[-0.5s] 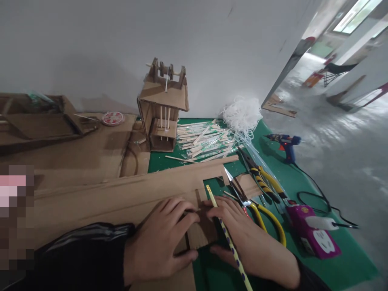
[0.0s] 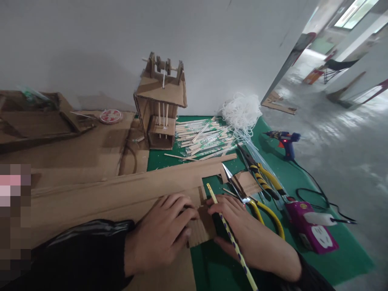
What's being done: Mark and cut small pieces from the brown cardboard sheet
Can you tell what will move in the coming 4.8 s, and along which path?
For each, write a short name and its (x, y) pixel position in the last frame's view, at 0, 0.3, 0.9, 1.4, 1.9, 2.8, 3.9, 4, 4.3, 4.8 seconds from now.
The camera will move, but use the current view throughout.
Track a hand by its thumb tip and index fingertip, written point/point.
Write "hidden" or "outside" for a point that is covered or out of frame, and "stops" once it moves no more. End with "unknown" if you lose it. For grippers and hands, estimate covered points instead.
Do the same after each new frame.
yellow patterned pencil: (232, 237) (236, 236) (268, 185) (265, 208) (251, 205) (224, 198) (249, 209) (254, 211) (231, 205) (233, 207)
left hand: (188, 230)/(198, 222) (187, 230)/(199, 221) (185, 229)/(205, 221) (188, 230)/(205, 220) (180, 236)/(199, 221) (183, 237)/(191, 232) (184, 238)/(199, 222) (184, 237)/(195, 226) (184, 238)/(185, 237) (181, 233)/(186, 234)
right hand: (222, 236)/(209, 218) (222, 233)/(211, 212) (263, 191)/(274, 165) (272, 180)/(248, 190) (209, 185)/(209, 202) (190, 191)/(191, 211) (211, 190)/(206, 203) (207, 193)/(205, 211) (191, 194)/(199, 216) (198, 189)/(194, 211)

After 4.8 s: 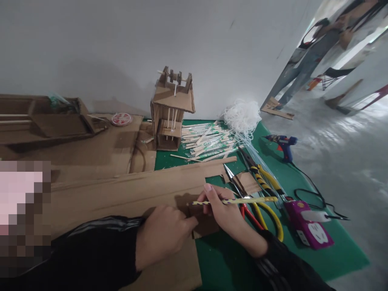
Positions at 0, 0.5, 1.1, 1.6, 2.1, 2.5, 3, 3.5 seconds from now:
yellow patterned pencil: (235, 201) (238, 208) (236, 203) (212, 190) (226, 208) (253, 203) (255, 222) (226, 230)
small rectangular cardboard piece: (202, 221) (203, 221) (203, 223) (200, 226) (201, 223) (200, 215) (174, 184) (164, 161)
left hand: (187, 226)/(191, 228) (188, 225)/(186, 230) (185, 227)/(186, 230) (183, 229)/(184, 234) (185, 226)/(186, 230) (185, 214)/(184, 217) (183, 189)/(178, 163) (162, 163)/(171, 154)
right hand: (204, 185)/(199, 205) (203, 190)/(198, 207) (197, 192)/(200, 213) (183, 191)/(198, 210) (190, 185)/(194, 203) (212, 176)/(207, 193) (236, 193)/(225, 188) (240, 213)/(226, 201)

